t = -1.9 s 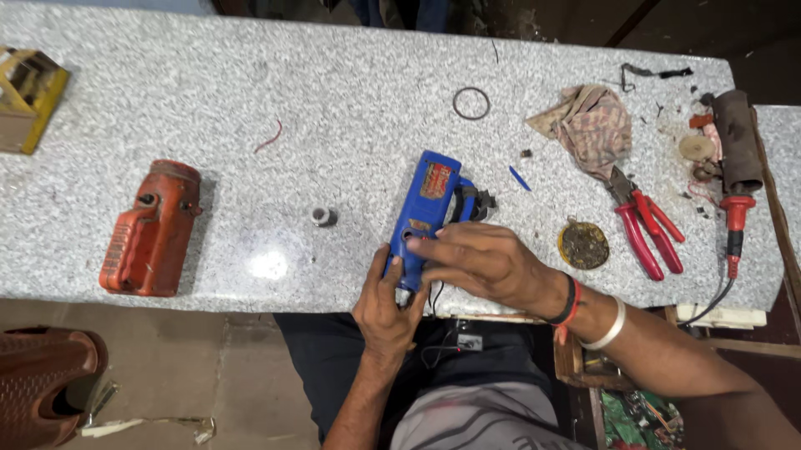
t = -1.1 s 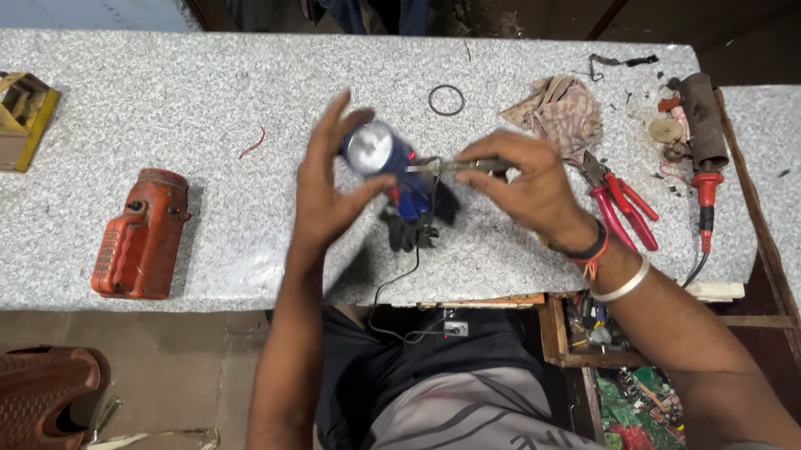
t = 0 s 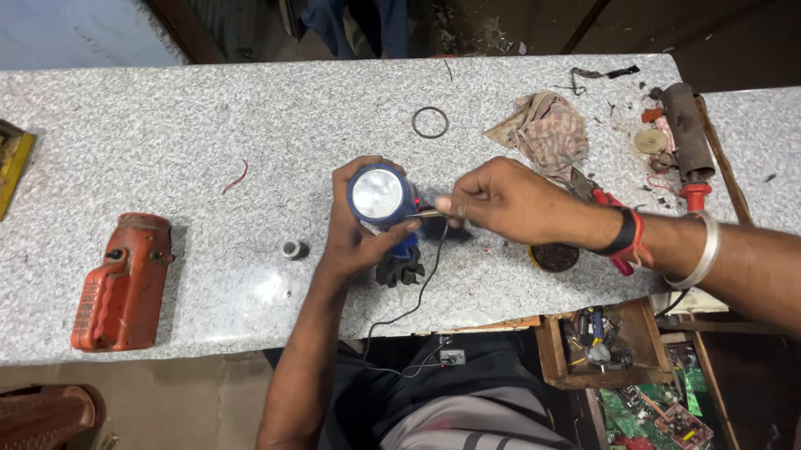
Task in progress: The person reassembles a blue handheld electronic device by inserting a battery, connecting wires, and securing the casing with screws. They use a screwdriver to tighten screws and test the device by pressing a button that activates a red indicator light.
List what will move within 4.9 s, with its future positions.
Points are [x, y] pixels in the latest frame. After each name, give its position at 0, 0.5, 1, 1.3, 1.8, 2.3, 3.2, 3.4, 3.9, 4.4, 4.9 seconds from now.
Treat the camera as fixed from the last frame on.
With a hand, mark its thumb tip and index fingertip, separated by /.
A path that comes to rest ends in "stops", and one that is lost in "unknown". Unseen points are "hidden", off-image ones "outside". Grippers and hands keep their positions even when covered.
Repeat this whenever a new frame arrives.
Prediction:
blue flashlight: [387, 209] [393, 216] [392, 218] [397, 223] [394, 224] [397, 225] [392, 232] [393, 236] [399, 231] [396, 221] [393, 221]
translucent green screwdriver: [436, 214] [443, 222] [437, 230] [449, 231] [446, 232] [464, 236] [441, 241] [460, 242] [466, 241] [464, 238] [461, 232]
left hand: [416, 224]/[375, 162] [423, 232]/[381, 171] [420, 237]/[375, 181] [423, 240]/[384, 185] [412, 251]/[389, 187] [414, 255]/[394, 190] [416, 257]/[383, 199] [423, 258]/[390, 204] [426, 256]/[393, 196] [421, 246]/[388, 188] [417, 243]/[382, 186]
right hand: [445, 217]/[460, 218] [455, 228]/[470, 229] [450, 243]/[464, 237] [460, 245]/[470, 224] [459, 246]/[463, 226] [457, 255]/[465, 240] [450, 250]/[462, 249] [461, 258]/[468, 234] [463, 253]/[467, 241] [463, 253]/[466, 237] [455, 248]/[457, 232]

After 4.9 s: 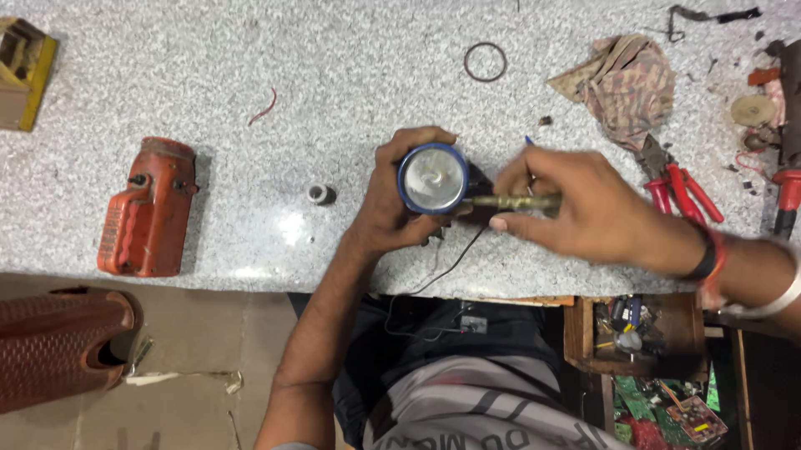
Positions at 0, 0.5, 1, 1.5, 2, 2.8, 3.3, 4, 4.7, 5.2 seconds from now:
blue flashlight: [436, 180] [440, 186] [438, 187] [431, 200] [430, 192] [424, 189] [425, 198] [381, 190] [430, 178] [426, 178]
translucent green screwdriver: [512, 201] [515, 211] [510, 208] [485, 227] [506, 217] [497, 216] [475, 217] [564, 165] [544, 161] [516, 148]
left hand: [460, 208]/[429, 137] [465, 213]/[435, 144] [467, 213]/[434, 149] [460, 234]/[424, 175] [457, 230]/[421, 158] [452, 220]/[419, 155] [453, 229]/[411, 172] [366, 232]/[326, 194] [409, 224]/[384, 172] [403, 225]/[379, 175]
right hand: [503, 219]/[507, 199] [508, 235]/[509, 207] [504, 223]/[503, 206] [501, 248]/[503, 222] [497, 237]/[496, 213] [489, 233]/[490, 216] [479, 222]/[484, 229] [553, 174]/[564, 154] [532, 171]/[573, 132] [501, 161]/[509, 122]

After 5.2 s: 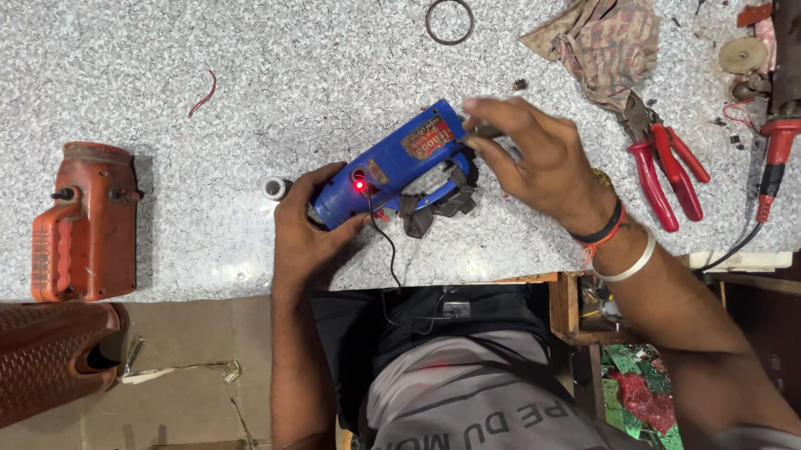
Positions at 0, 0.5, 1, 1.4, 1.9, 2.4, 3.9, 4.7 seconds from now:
translucent green screwdriver: [482, 130] [483, 117] [476, 134] [471, 136] [459, 141] [474, 142] stops
right hand: [468, 144]/[471, 102] [468, 141]/[453, 77] [461, 160]/[433, 88] [456, 161]/[428, 89] [456, 163]/[429, 94] [456, 161]/[425, 89] [455, 157]/[433, 82] [456, 160]/[436, 84]

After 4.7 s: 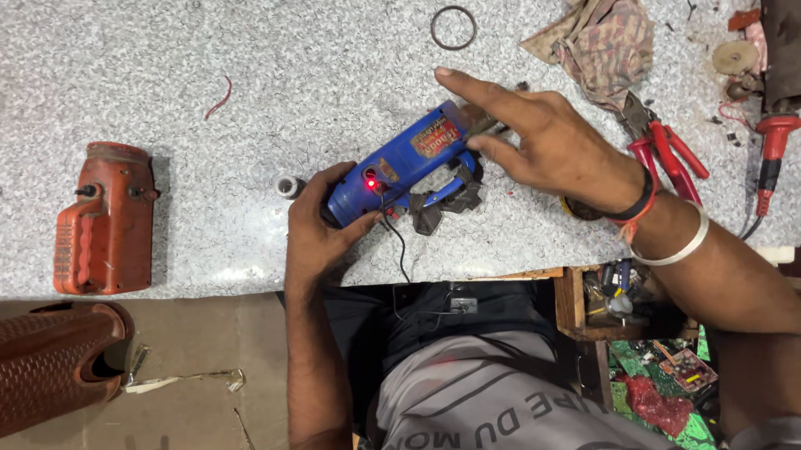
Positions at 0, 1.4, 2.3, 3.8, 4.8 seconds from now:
translucent green screwdriver: [482, 125] [519, 128] [477, 98] [450, 89] [467, 96]
left hand: [379, 218]/[349, 167] [459, 155]/[458, 107] [456, 157]/[451, 108] [450, 154]/[446, 111] [453, 156]/[442, 117]
right hand: [464, 149]/[446, 73] [508, 140]/[549, 70] [459, 112]/[477, 37] [432, 117]/[429, 31] [443, 115]/[457, 42]

